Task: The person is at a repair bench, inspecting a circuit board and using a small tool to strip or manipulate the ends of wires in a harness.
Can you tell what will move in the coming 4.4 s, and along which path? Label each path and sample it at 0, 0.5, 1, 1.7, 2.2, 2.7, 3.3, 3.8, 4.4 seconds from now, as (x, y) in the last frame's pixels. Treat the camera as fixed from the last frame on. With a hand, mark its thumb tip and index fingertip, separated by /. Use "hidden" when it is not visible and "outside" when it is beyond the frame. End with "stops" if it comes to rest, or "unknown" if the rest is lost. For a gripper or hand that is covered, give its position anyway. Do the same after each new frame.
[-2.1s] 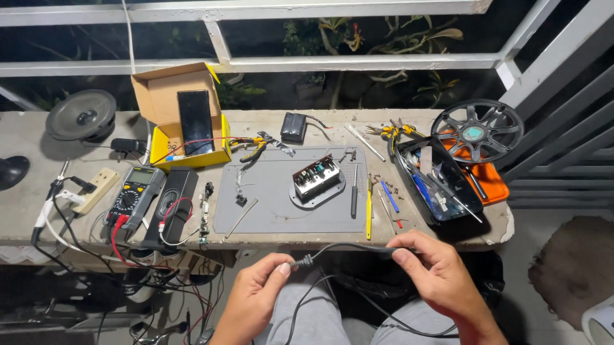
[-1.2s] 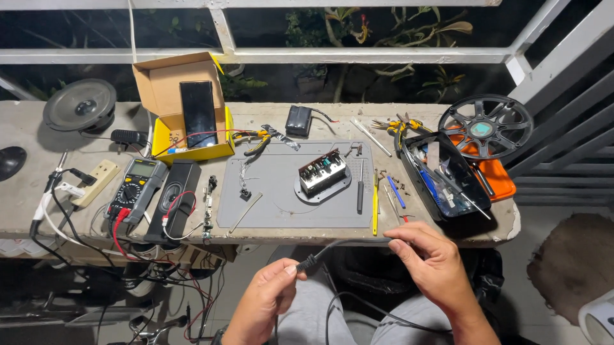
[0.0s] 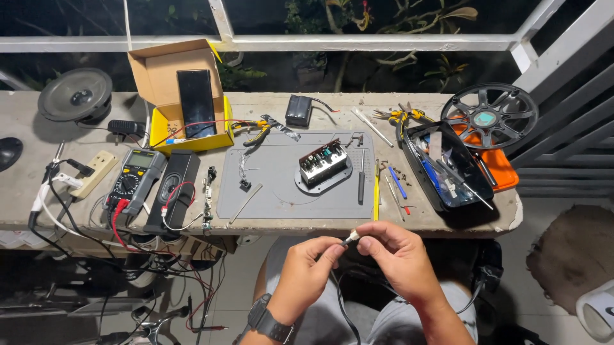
black power cord with white connector: (340, 295) (341, 296) (335, 262) (343, 284) (346, 264) (347, 269) (390, 279) stops
circuit board with black oval faceplate: (323, 166) (323, 166) (323, 166) (323, 166) (323, 166) (310, 155) (338, 204) (343, 214) (346, 220)
left hand: (340, 248)/(346, 252) (347, 253)/(355, 257) (307, 274)/(335, 266) (327, 241)/(334, 239) (306, 188)/(291, 165) (301, 172)/(295, 175) (315, 212)/(326, 217) (315, 218)/(330, 223) (317, 221)/(329, 224)
right hand: (362, 242)/(357, 232) (367, 233)/(366, 227) (393, 207)/(391, 197) (371, 229)/(373, 202) (379, 230)/(366, 224) (376, 235)/(362, 229) (387, 213)/(382, 203) (379, 218)/(383, 212) (376, 220)/(381, 215)

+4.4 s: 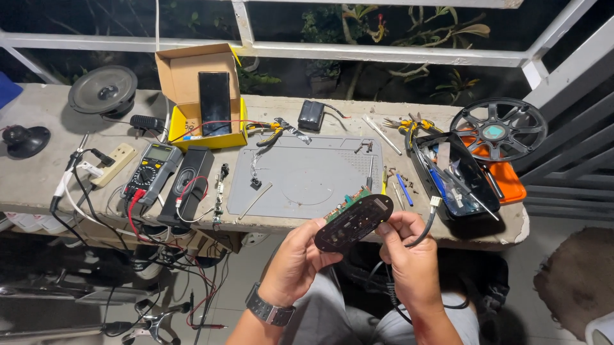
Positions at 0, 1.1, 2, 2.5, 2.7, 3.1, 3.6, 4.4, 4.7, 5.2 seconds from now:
black power cord with white connector: (390, 285) (404, 243) (406, 245) (413, 248) (411, 260) (390, 281) (406, 288) (403, 263) (396, 228) (375, 193)
circuit board with black oval faceplate: (353, 221) (345, 212) (346, 216) (342, 219) (342, 218) (328, 227) (320, 224) (325, 232) (329, 224) (322, 198)
left hand: (324, 221)/(335, 225) (307, 196)/(321, 209) (307, 201)/(319, 209) (302, 200)/(322, 210) (300, 202)/(318, 208) (299, 210)/(346, 209) (301, 217)/(356, 219) (315, 221)/(324, 222) (295, 227)/(298, 191) (321, 221)/(292, 177)
right hand: (382, 224)/(387, 220) (370, 232)/(374, 236) (368, 235)/(377, 246) (366, 242)/(371, 243) (363, 246)/(367, 251) (348, 258)/(343, 253) (350, 263)/(349, 257) (357, 244)/(357, 232) (360, 208)/(355, 208) (346, 183)/(343, 181)

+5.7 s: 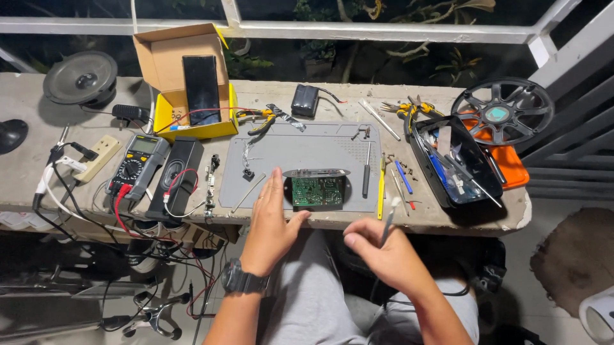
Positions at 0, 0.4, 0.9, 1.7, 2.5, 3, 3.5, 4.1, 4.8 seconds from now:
black power cord with white connector: (387, 228) (354, 243) (365, 249) (365, 260) (373, 261) (374, 264) (390, 260) (383, 257) (387, 272)
left hand: (308, 214)/(277, 170) (351, 253)/(352, 235) (365, 255)/(369, 249) (363, 261)/(369, 263) (372, 269)/(375, 261) (374, 271)/(374, 264) (372, 271)/(381, 273) (379, 264)/(388, 268) (386, 280)/(400, 272)
right hand: (349, 238)/(344, 240) (335, 264)/(326, 258) (383, 251)/(375, 230) (378, 250)/(375, 241) (381, 248)/(375, 239) (378, 258)/(378, 244) (400, 240)/(401, 228) (394, 243)/(399, 238) (397, 239)/(398, 240)

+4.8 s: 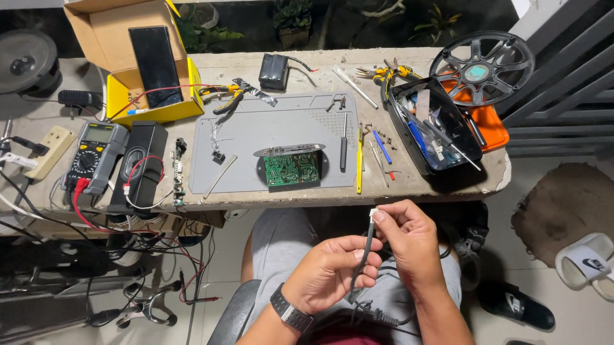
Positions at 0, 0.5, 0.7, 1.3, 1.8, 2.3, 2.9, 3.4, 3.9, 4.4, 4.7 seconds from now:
black power cord with white connector: (367, 247) (377, 241) (369, 238) (342, 216) (327, 205) (322, 200) (331, 186) (342, 178) (348, 179) (359, 201) (329, 198)
silver craft knife: (356, 88) (356, 88) (356, 88) (356, 88) (356, 88) (342, 72) (362, 148) (379, 199) (417, 210) (421, 189) (427, 188)
clear plastic knife cap: hidden hidden hidden hidden hidden hidden (351, 139) (363, 190) (375, 200) (393, 183) (405, 173)
left hand: (366, 256)/(380, 246) (372, 257)/(378, 259) (368, 252)/(361, 254) (346, 224)/(333, 245) (338, 217)/(345, 226) (332, 212)/(339, 206) (335, 197)/(325, 216) (363, 193)/(359, 183) (364, 189)/(366, 191) (354, 210)/(370, 205) (322, 213)/(326, 211)
right hand: (377, 213)/(378, 214) (386, 214)/(383, 209) (382, 219)/(377, 214) (381, 208)/(375, 204) (377, 166)/(374, 161) (368, 88)/(358, 83) (367, 153)/(364, 156) (382, 200)/(372, 199) (392, 213)/(390, 198) (412, 183)/(417, 180) (418, 192)/(430, 169)

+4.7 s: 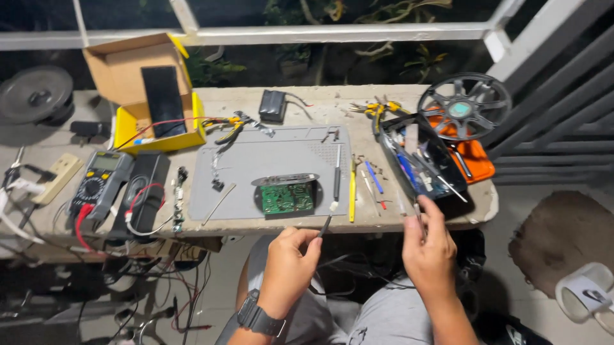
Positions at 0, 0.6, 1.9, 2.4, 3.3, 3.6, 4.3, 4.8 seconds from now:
black power cord with white connector: (325, 226) (310, 221) (296, 221) stops
silver craft knife: (419, 218) (374, 250) (356, 220) (334, 210) (333, 211) (333, 211) (335, 210) (338, 210)
left hand: (319, 241)/(323, 239) (297, 235)/(298, 235) (281, 226)/(284, 226) (282, 223)/(284, 224) (281, 222)/(283, 225) (281, 222)/(282, 225) (283, 220)/(282, 226) (284, 218)/(282, 228)
right hand: (411, 222)/(422, 200) (357, 240)/(349, 231) (333, 216)/(327, 212) (314, 215)/(311, 208) (309, 216)/(310, 213) (310, 216)/(312, 213) (311, 216)/(313, 214) (315, 215)/(316, 214)

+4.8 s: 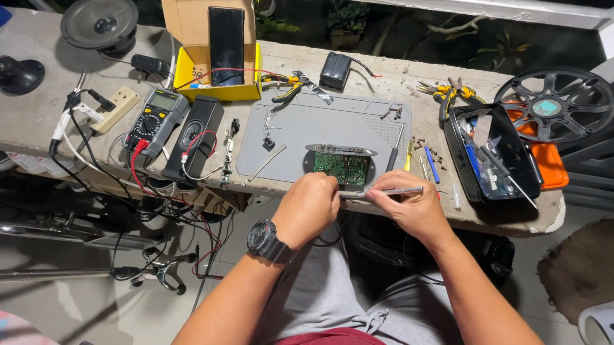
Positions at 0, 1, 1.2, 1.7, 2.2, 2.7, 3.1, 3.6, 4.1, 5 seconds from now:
black power cord with white connector: (347, 196) (350, 196) (351, 195) (353, 195) (355, 195) (356, 195) (358, 194) (358, 196) stops
silver craft knife: (397, 192) (402, 189) (403, 188) (407, 189) (412, 187) (414, 187) (418, 187) (421, 189) (422, 189) (427, 184)
right hand: (368, 193)/(370, 192) (375, 190)/(376, 189) (376, 191)/(376, 189) (380, 190)/(381, 189) (385, 190)/(386, 190) (387, 190)/(388, 189) (392, 189)/(392, 188) (396, 190)/(396, 190) (399, 191)/(400, 191) (402, 187)/(402, 188)

